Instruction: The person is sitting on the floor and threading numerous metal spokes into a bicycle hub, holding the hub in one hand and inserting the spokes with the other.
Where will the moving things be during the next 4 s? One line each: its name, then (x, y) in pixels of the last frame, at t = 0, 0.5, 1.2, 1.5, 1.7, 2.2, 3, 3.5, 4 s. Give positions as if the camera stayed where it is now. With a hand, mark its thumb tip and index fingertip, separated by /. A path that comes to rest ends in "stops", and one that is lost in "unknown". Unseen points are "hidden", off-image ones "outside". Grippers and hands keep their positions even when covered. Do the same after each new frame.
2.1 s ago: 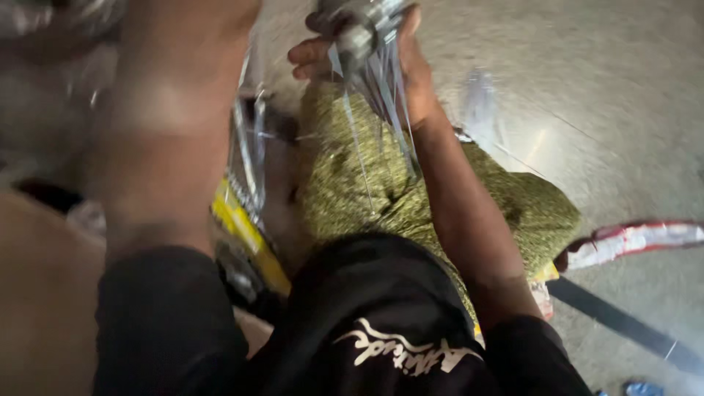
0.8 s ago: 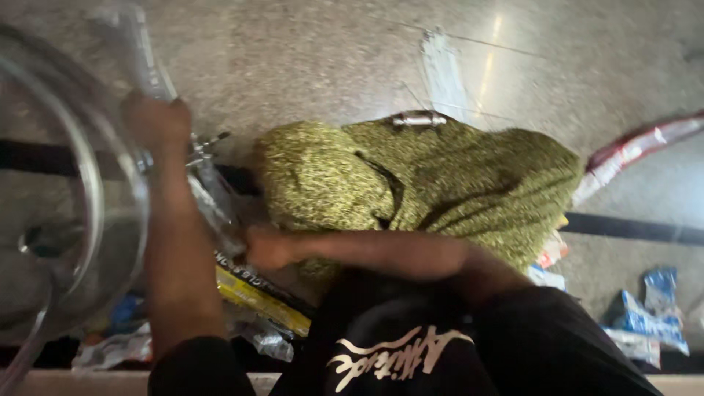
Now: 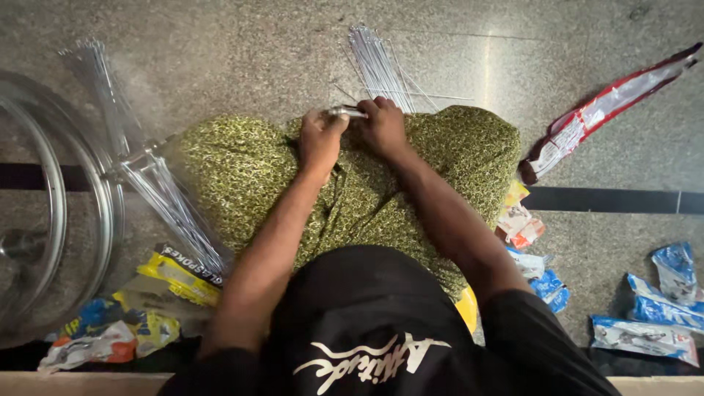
small chrome bicycle hub: (348, 112) (313, 118) outside outside outside (261, 16) (273, 20) (275, 24) (280, 23)
handful of metal spokes: hidden hidden hidden hidden hidden hidden (394, 49) outside (470, 7)
left hand: (343, 111)/(323, 107) (331, 113)/(324, 107) outside outside outside outside outside outside outside
right hand: (354, 120)/(357, 106) (394, 83)/(399, 70) (403, 93)/(404, 93) (361, 127)/(357, 123) (345, 150)/(350, 155) (388, 88)/(398, 49) (398, 49)/(406, 48) (456, 8)/(448, 5) (436, 15)/outside

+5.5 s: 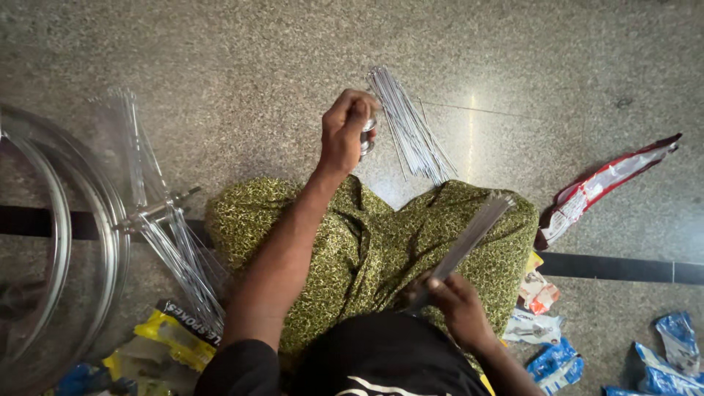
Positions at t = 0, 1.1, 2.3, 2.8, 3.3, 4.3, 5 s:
small chrome bicycle hub: (366, 130) (377, 77) (381, 78) (390, 79) stops
handful of metal spokes: (460, 251) (528, 143) (494, 142) (499, 138) (500, 140) (497, 132) (495, 135)
left hand: (368, 100)/(374, 105) (405, 80)/(406, 62) (404, 77)/(405, 60) (413, 84)/(412, 61) stops
right hand: (434, 278)/(425, 282) (486, 128)/(471, 121) (441, 115)/(438, 112) (453, 105)/(448, 92) (452, 104)/(446, 94) (450, 104)/(441, 95) (446, 102)/(439, 98)

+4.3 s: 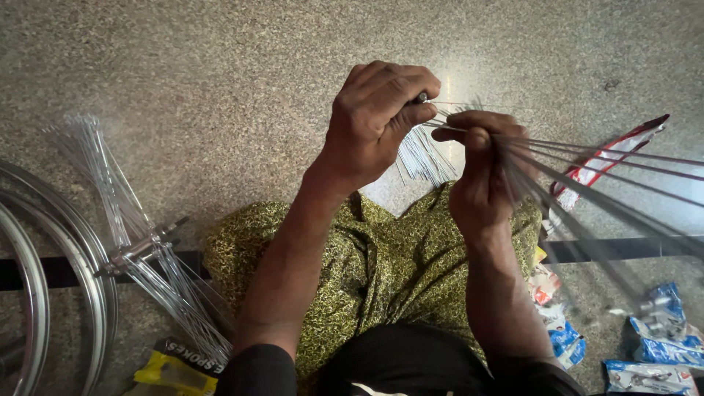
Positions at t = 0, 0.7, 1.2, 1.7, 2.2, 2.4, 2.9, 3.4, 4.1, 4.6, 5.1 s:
small chrome bicycle hub: (414, 106) (416, 106) (418, 106) (424, 106) (419, 105) (418, 105) (410, 97) (408, 98) (411, 103) (375, 95) (397, 106)
handful of metal spokes: (533, 163) (529, 164) (529, 162) (441, 132) (542, 163) (542, 159) (516, 130) (541, 143) (465, 143) (464, 190) (517, 136)
left hand: (438, 111)/(436, 90) (440, 110)/(437, 90) (443, 114)/(439, 92) (444, 106)/(442, 89) (441, 110)/(439, 90) (441, 110)/(438, 92) (430, 97)/(430, 81) (432, 103)/(433, 80) (429, 106)/(433, 88) (398, 87)/(382, 77) (430, 111)/(425, 100)
right hand: (481, 133)/(467, 121) (475, 130)/(463, 123) (480, 128)/(465, 118) (454, 124)/(450, 128) (490, 131)/(475, 117) (489, 127)/(475, 115) (476, 112)/(462, 110) (491, 122)/(475, 108) (445, 108)/(439, 106) (456, 159)/(453, 165) (514, 176)/(506, 177)

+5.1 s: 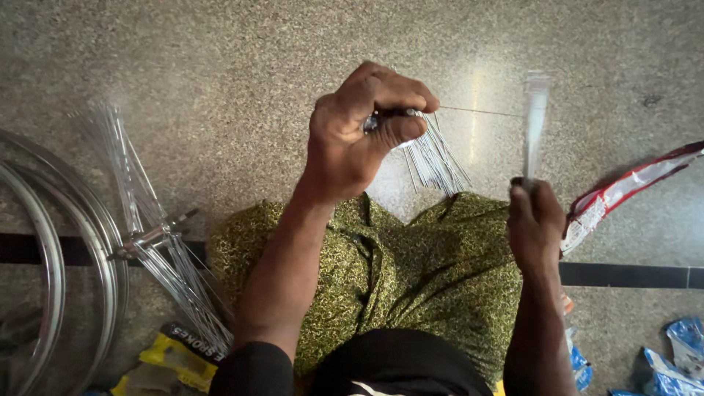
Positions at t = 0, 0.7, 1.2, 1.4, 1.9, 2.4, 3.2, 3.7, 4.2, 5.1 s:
small chrome bicycle hub: (387, 119) (399, 119) (400, 118) (399, 116) (399, 117) (404, 117) (403, 119) (406, 117) stops
handful of metal spokes: (532, 148) (587, 187) (574, 150) (558, 134) (549, 170) (536, 175) (536, 173) (536, 168) (547, 148) (523, 142)
left hand: (422, 127)/(419, 114) (437, 121)/(423, 109) (438, 121)/(425, 102) (438, 116)/(423, 100) (441, 117)/(425, 99) (445, 119)/(428, 102) (440, 115)/(429, 99) (442, 116)/(433, 99) (431, 108)/(427, 94) (434, 115)/(429, 98)
right hand: (525, 192)/(518, 192) (552, 181)/(533, 179) (543, 151)/(525, 143) (520, 143)/(503, 143) (504, 148)/(492, 143) (486, 146)/(471, 138) (484, 143)/(472, 137) (481, 139)/(471, 136) (508, 135)/(496, 132) (472, 125)/(462, 119)

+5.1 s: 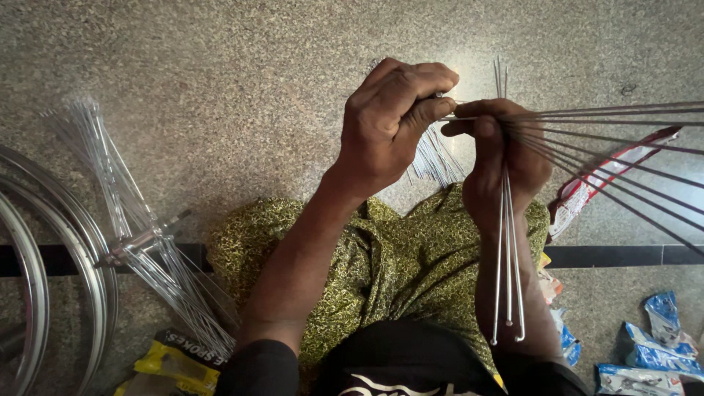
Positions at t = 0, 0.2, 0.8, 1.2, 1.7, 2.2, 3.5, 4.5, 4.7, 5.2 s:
small chrome bicycle hub: (427, 103) (431, 103) (430, 102) (431, 105) (431, 104) (434, 106) (433, 110) (431, 117) (432, 117) (427, 112)
handful of metal spokes: (539, 132) (540, 135) (565, 143) (548, 140) (487, 150) (582, 128) (582, 112) (580, 104) (501, 139) (579, 116)
left hand: (453, 105)/(448, 88) (454, 106)/(449, 89) (452, 102)/(453, 87) (451, 106)/(454, 88) (452, 105)/(453, 88) (456, 108)/(457, 90) (455, 114)/(456, 94) (448, 106)/(455, 94) (445, 107)/(453, 86) (437, 97)/(444, 88)
right hand: (489, 115)/(477, 110) (482, 119)/(471, 112) (520, 120)/(499, 117) (497, 122)/(479, 115) (468, 132)/(461, 136) (564, 110)/(532, 107) (565, 99)/(529, 103) (551, 84)/(523, 86) (486, 90)/(476, 101) (563, 90)/(523, 98)

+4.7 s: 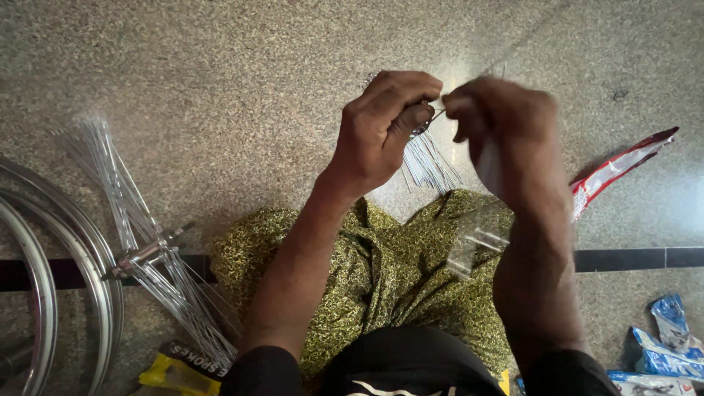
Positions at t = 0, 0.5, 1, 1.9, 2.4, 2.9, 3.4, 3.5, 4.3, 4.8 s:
handful of metal spokes: (486, 137) (552, 109) (483, 150) (552, 124) (469, 138) (538, 136) (537, 139) (533, 145) (533, 131) (539, 127)
left hand: (431, 109)/(437, 90) (423, 101)/(429, 92) (429, 101)/(436, 92) (423, 99)/(432, 90) (419, 98)/(432, 89) (415, 100)/(428, 96) (416, 105)/(428, 105) (416, 107)/(430, 104) (420, 101)/(434, 100) (420, 101)/(433, 102)
right hand: (468, 92)/(460, 103) (535, 86)/(501, 97) (463, 94)/(461, 107) (544, 85)/(505, 96) (457, 82)/(465, 96) (516, 62)/(493, 62) (504, 63)/(484, 70) (508, 64)/(487, 70) (499, 60)/(475, 71) (493, 62)/(473, 71)

